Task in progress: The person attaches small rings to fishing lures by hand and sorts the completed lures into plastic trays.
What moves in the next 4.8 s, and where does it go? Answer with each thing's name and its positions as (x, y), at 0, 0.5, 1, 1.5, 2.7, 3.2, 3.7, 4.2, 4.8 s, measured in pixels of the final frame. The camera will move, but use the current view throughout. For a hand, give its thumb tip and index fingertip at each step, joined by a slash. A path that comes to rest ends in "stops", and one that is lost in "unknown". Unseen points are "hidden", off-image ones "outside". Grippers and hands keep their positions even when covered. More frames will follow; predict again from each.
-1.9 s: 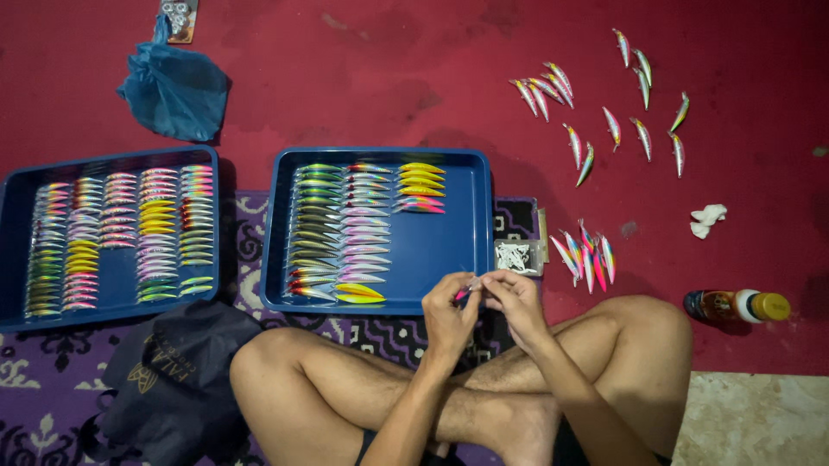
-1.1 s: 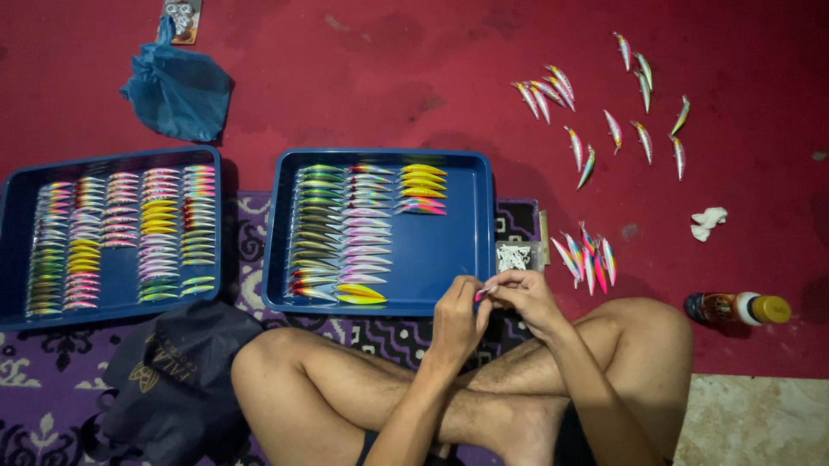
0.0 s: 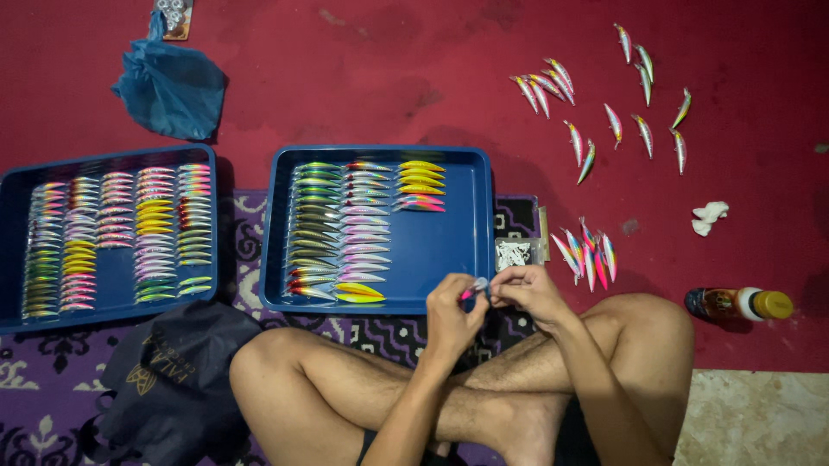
pink fishing lure: (470, 293) (488, 311) (506, 330) (482, 303) (472, 280) stops
left hand: (484, 292)/(479, 292) (472, 335)/(476, 333) (506, 332)/(520, 318) (489, 302)/(497, 283) (463, 277)/(463, 264) (463, 277)/(462, 265) (466, 276)/(465, 266) (473, 278)/(463, 267) (474, 279)/(465, 269)
right hand: (491, 289)/(490, 285) (512, 272)/(511, 268) (534, 260)/(532, 256) (535, 259)/(535, 254) (484, 283)/(475, 286) (482, 282)/(479, 274) (484, 283)/(481, 271) (484, 284)/(480, 274) (477, 287)/(483, 269)

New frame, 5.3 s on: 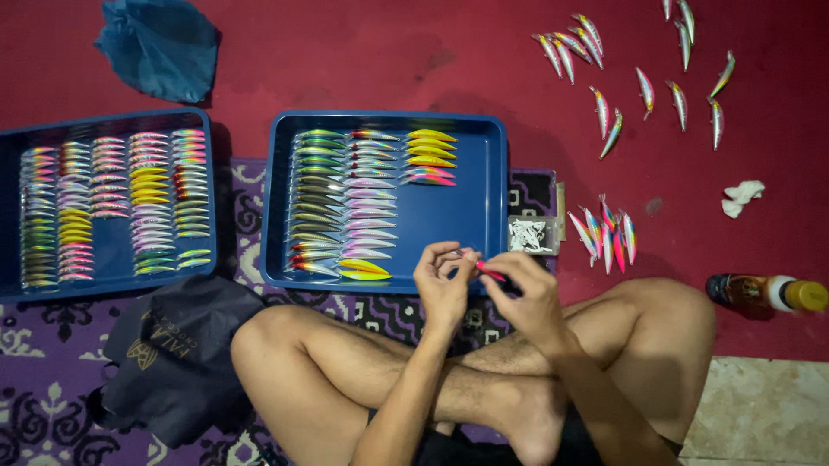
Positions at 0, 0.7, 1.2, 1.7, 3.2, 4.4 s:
pink fishing lure: (490, 271) (415, 194) (411, 191) (409, 187) (412, 183) (432, 189)
pink, blue and white fishing lure: (630, 238) (630, 238) (630, 238) (630, 238) (630, 238) (566, 233)
left hand: (473, 253)/(458, 245) (456, 247)/(429, 234) (467, 250)/(451, 239) (469, 251)/(456, 241) (475, 254)/(463, 243) (502, 272)/(498, 238)
right hand: (481, 274)/(480, 266) (433, 200)/(431, 193) (428, 200)/(426, 192) (425, 195)/(424, 188) (428, 194)/(428, 186) (564, 232)/(556, 237)

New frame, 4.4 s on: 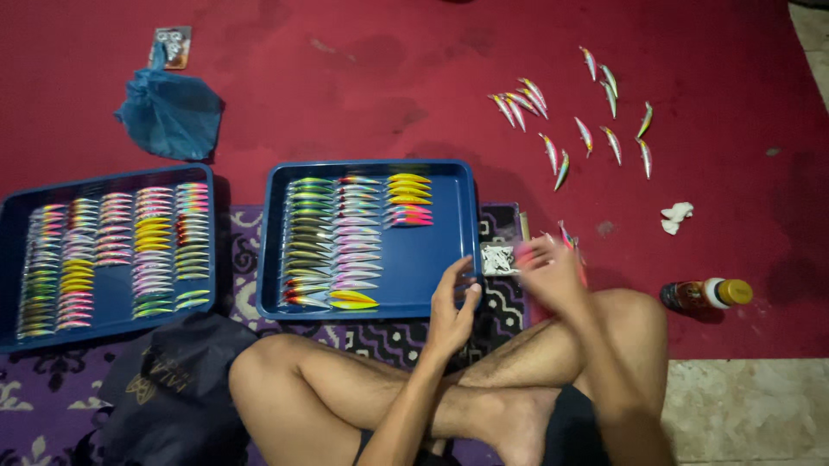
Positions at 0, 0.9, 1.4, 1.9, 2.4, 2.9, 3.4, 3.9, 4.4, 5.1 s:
pink, blue and white fishing lure: (528, 251) (468, 296) (457, 284) (477, 283) (477, 284) (464, 293) (458, 289) (473, 304) (487, 319) (472, 284)
left hand: (476, 286)/(470, 257) (468, 286)/(461, 265) (463, 286)/(450, 259) (487, 285)/(488, 277) (483, 283)/(485, 280) (482, 282)/(479, 280) (468, 287)/(466, 288) (466, 336)/(469, 339) (486, 320)/(498, 311) (461, 285)/(457, 268)
right hand: (526, 250)/(520, 255) (511, 259)/(513, 250) (509, 262)/(505, 253) (486, 276)/(490, 265) (485, 275)/(485, 266) (483, 278)/(477, 275) (488, 282)/(483, 279) (496, 273)/(491, 269) (508, 264)/(503, 259) (477, 281)/(473, 276)

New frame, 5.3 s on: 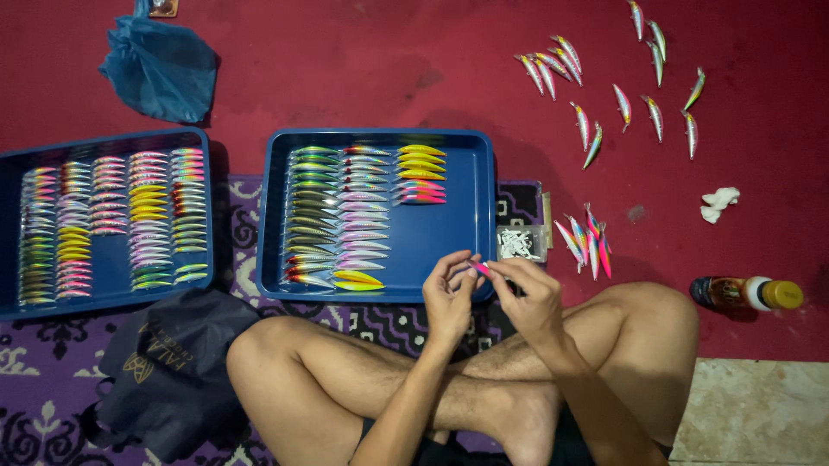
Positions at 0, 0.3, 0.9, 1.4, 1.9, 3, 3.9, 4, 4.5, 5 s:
pink, blue and white fishing lure: (482, 269) (481, 267) (481, 265) (480, 266) (479, 265) (480, 267) (409, 214) stops
left hand: (474, 270)/(469, 251) (474, 269)/(469, 252) (474, 267)/(471, 253) (473, 266)/(470, 255) (476, 264)/(469, 257) (483, 266)/(467, 254) (451, 261)/(444, 251) (458, 264)/(461, 259) (465, 263)/(474, 265) (469, 266)/(479, 269)
right hand: (490, 269)/(486, 264) (487, 268)/(485, 264) (489, 267)/(485, 263) (489, 269)/(486, 266) (486, 270)/(482, 268) (485, 275)/(490, 260) (419, 218)/(420, 213) stops

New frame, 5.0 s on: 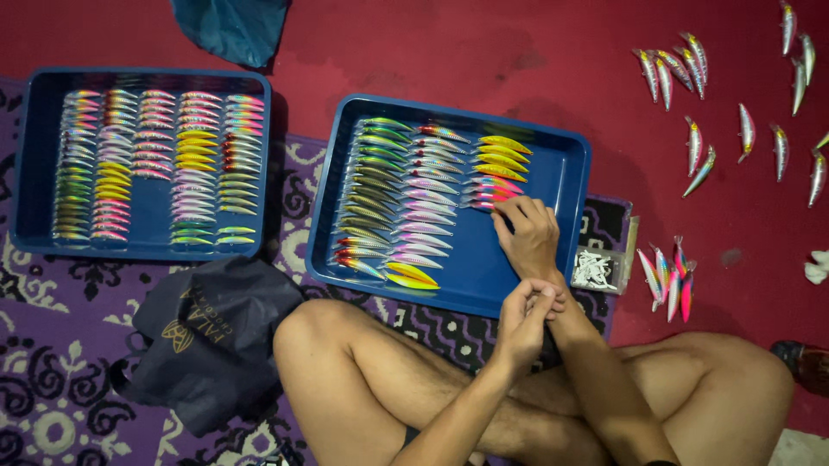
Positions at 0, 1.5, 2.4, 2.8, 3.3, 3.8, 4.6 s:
bright pink fishing lure: (686, 298) (686, 298) (685, 281) (613, 330) (571, 316) (584, 325) (583, 322)
left hand: (551, 288)/(559, 292) (542, 286)/(550, 286) (552, 295)/(554, 295) (613, 356)/(606, 287) (583, 327)/(570, 276) (602, 337)/(578, 280) (598, 331)/(570, 279)
right hand: (496, 214)/(497, 210) (559, 211)/(558, 210) (667, 281)/(686, 258) (593, 312)/(607, 278) (624, 278)/(624, 268) (615, 280)/(607, 269) (605, 274)/(599, 265)

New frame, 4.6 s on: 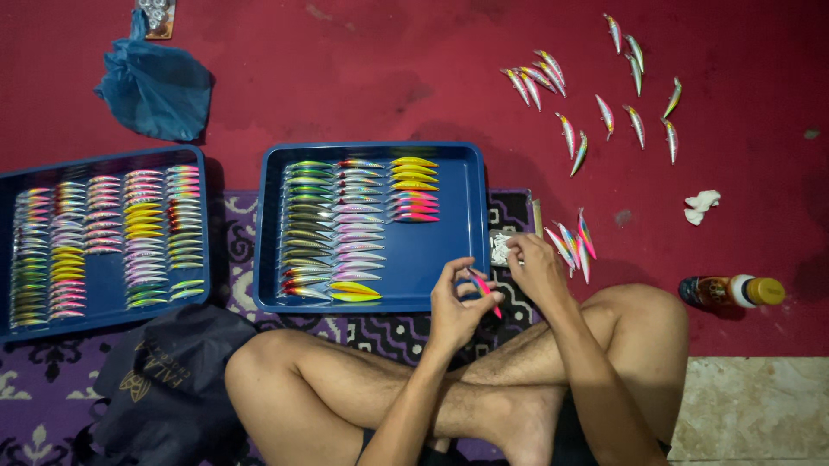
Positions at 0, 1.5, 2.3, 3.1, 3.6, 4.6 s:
bright pink fishing lure: (486, 291) (481, 286) (467, 287) (475, 290) (477, 287) hidden
left hand: (502, 297)/(474, 260) (489, 285)/(489, 276) (477, 283)/(477, 280) (482, 288)/(480, 286) (484, 289)/(480, 285) (475, 332)/(477, 338)
right hand: (512, 253)/(506, 247) (489, 276)/(487, 263) (481, 273)/(476, 265) (485, 276)/(480, 275) (484, 279)/(480, 276) (506, 264)/(504, 259)

